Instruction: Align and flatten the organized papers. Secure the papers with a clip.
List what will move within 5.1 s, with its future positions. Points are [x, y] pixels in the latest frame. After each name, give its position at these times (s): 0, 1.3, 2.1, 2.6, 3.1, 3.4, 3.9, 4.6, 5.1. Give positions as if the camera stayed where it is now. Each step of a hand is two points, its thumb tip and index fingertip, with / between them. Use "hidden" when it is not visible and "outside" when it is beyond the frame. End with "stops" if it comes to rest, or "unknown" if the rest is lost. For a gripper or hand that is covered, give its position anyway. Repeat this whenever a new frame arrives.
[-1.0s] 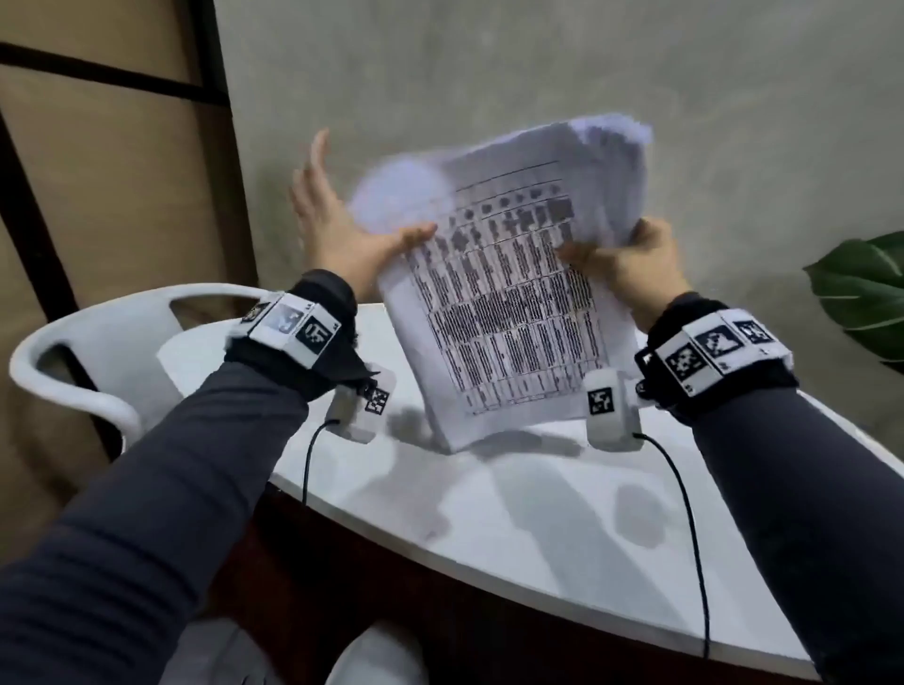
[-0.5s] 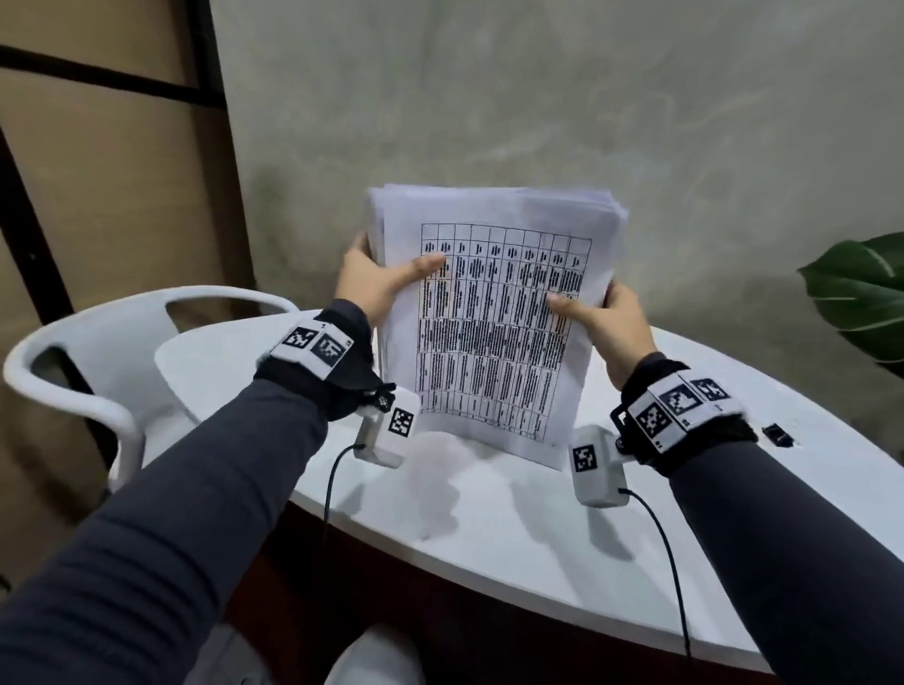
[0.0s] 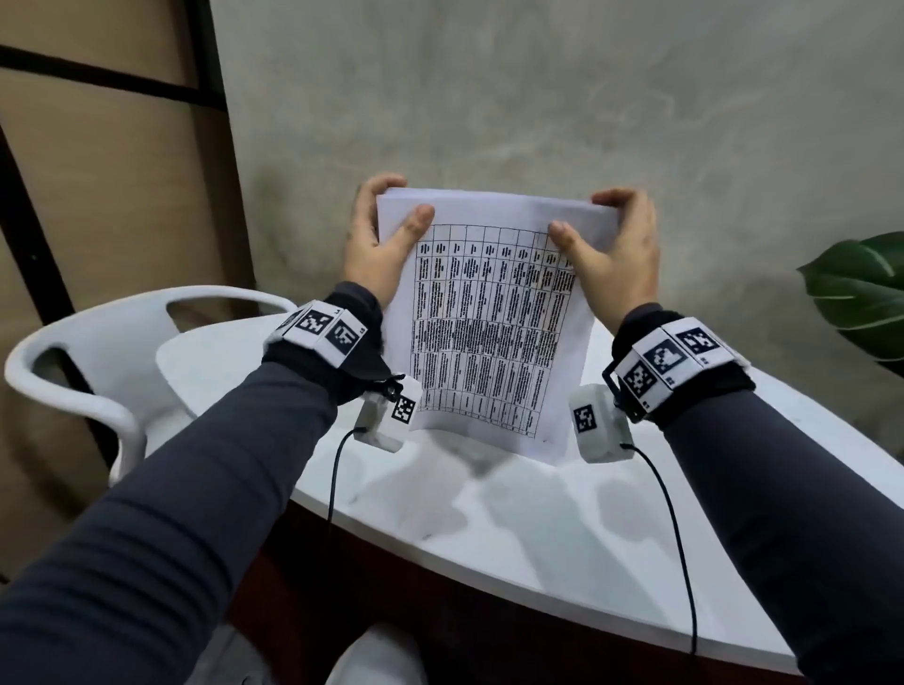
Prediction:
stack of printed papers: [489, 331] [488, 277] [488, 349] [489, 337] [496, 269] [481, 325] [486, 323] [491, 308] [501, 322]
left hand: [432, 206]/[408, 188] [409, 291]/[324, 194] [406, 368]/[411, 345] [423, 271]/[437, 276] [440, 230]/[424, 215] [436, 315]/[425, 300] [449, 216]/[398, 196] [446, 277]/[429, 261] [459, 313]/[450, 303]
right hand: [553, 220]/[591, 193] [529, 212]/[535, 191] [566, 366]/[561, 344] [524, 291]/[541, 225] [557, 245]/[570, 225] [534, 333]/[533, 325] [556, 195]/[574, 178] [533, 306]/[567, 324] [536, 359]/[532, 364]

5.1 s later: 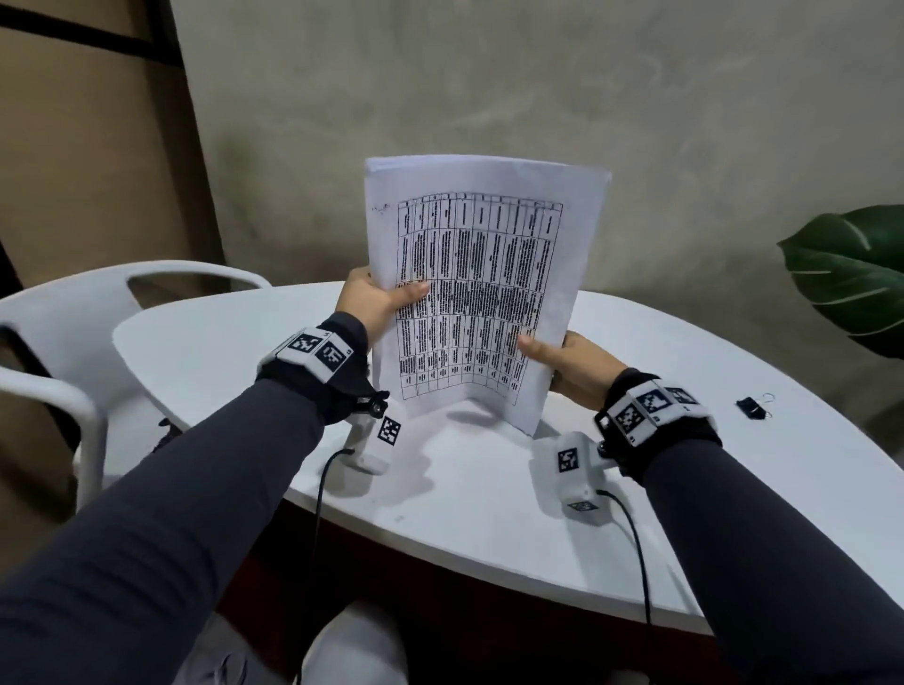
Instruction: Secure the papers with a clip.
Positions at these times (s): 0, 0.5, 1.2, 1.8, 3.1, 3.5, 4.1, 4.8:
stack of printed papers: [476, 297] [522, 296] [466, 310] [468, 312] [462, 314] [458, 310] [472, 314] [533, 204]
black binder clip: [751, 408] [699, 320] [633, 207] [570, 146] [459, 167] [455, 163] [490, 169] [559, 59]
left hand: [432, 287]/[422, 277] [490, 281]/[474, 272] [421, 301]/[415, 274] [402, 281]/[404, 262] [417, 249]/[410, 236] [419, 233]/[407, 230] [437, 233]/[427, 227] [469, 253]/[463, 231]
right hand: [512, 335]/[509, 340] [740, 384]/[762, 400] [647, 195]/[657, 207] [588, 128]/[603, 136] [456, 152]/[445, 98] [463, 195]/[487, 183] [476, 209]/[459, 151] [612, 236]/[600, 256]

